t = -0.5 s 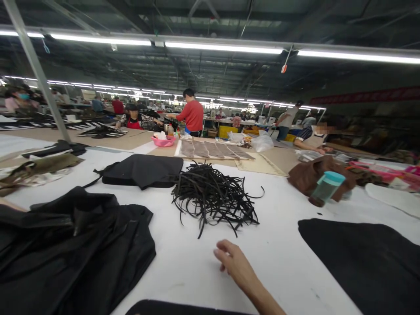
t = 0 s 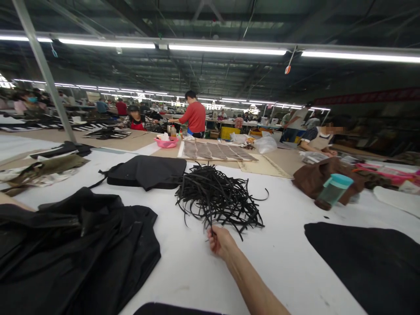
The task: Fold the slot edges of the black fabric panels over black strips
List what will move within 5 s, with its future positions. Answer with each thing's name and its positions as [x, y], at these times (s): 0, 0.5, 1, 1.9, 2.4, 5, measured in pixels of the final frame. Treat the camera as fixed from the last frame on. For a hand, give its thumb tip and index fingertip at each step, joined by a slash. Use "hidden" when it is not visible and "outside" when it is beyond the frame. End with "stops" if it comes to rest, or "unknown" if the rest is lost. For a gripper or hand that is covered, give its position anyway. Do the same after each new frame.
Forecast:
thin black strip: [211, 227] [222, 282] outside outside outside outside
right hand: [211, 225]/[209, 231] [244, 312]/outside outside outside outside outside

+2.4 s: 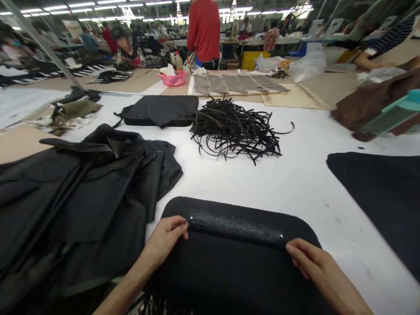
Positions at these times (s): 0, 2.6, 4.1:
thin black strip: [236, 239] [231, 229] [228, 233]
left hand: [188, 224]/[188, 236] [191, 222]/[184, 226] [229, 265]/[250, 258]
right hand: [285, 244]/[292, 261] [287, 240]/[292, 252] [260, 240]/[252, 234]

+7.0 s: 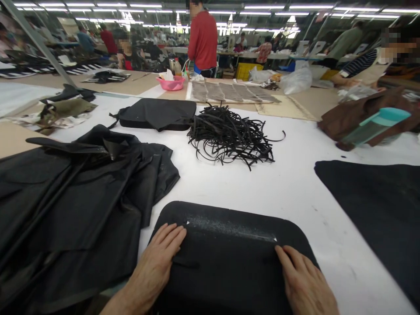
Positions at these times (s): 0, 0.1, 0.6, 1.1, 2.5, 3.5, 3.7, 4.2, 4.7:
thin black strip: [184, 264] [184, 264] [228, 282] [235, 241] [234, 225] [235, 225] [234, 225] [235, 226] [227, 223]
left hand: [168, 247]/[187, 231] [167, 247]/[185, 229] [208, 283]/[224, 273] [188, 232]/[190, 239] [184, 216]/[185, 221] [184, 228]/[198, 221] [182, 230]/[203, 220] [193, 233]/[217, 222] [195, 233]/[219, 222]
right hand: [294, 268]/[278, 247] [291, 265]/[283, 252] [237, 283]/[236, 296] [284, 249]/[291, 267] [277, 229]/[282, 243] [282, 231]/[284, 242] [281, 232]/[284, 243] [282, 233]/[290, 239] [243, 242]/[233, 226]

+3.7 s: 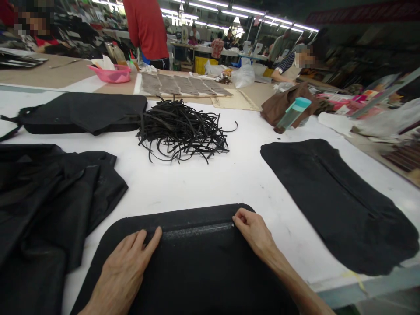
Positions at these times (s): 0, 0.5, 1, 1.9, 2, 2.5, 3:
thin black strip: [194, 225] [195, 225] [186, 225] [189, 225] [189, 226] [187, 226] [183, 225]
left hand: [129, 253]/[159, 231] [144, 252]/[174, 228] [147, 251]/[177, 228] [125, 258]/[155, 233] [116, 261]/[145, 236] [105, 260]/[133, 236] [173, 276]/[195, 255]
right hand: [236, 217]/[238, 227] [237, 217]/[243, 221] [203, 240]/[191, 227] [237, 235]/[224, 220] [242, 234]/[229, 219] [254, 231]/[243, 219] [195, 219]/[191, 215]

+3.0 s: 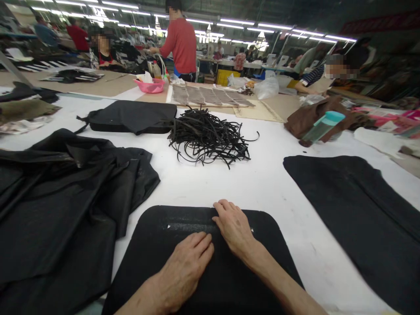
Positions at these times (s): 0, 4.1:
black fabric panel with slot: [210, 264] [205, 240]
left hand: [197, 262]/[217, 248] [190, 232]/[200, 235]
right hand: [217, 217]/[213, 212] [216, 234]/[212, 235]

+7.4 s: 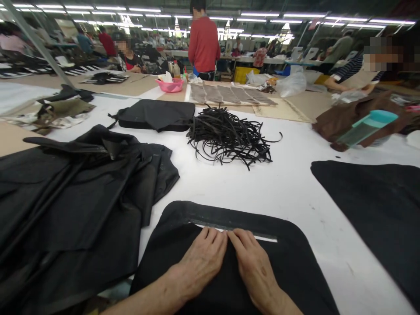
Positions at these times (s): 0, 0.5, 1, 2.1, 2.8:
left hand: [219, 250]/[227, 235] [198, 239]/[204, 236] [187, 237]/[196, 234] [177, 233]/[187, 223] [167, 234]/[190, 223]
right hand: [240, 247]/[226, 235] [241, 248]/[224, 235] [239, 251]/[225, 234] [206, 242]/[193, 227] [203, 249]/[199, 229]

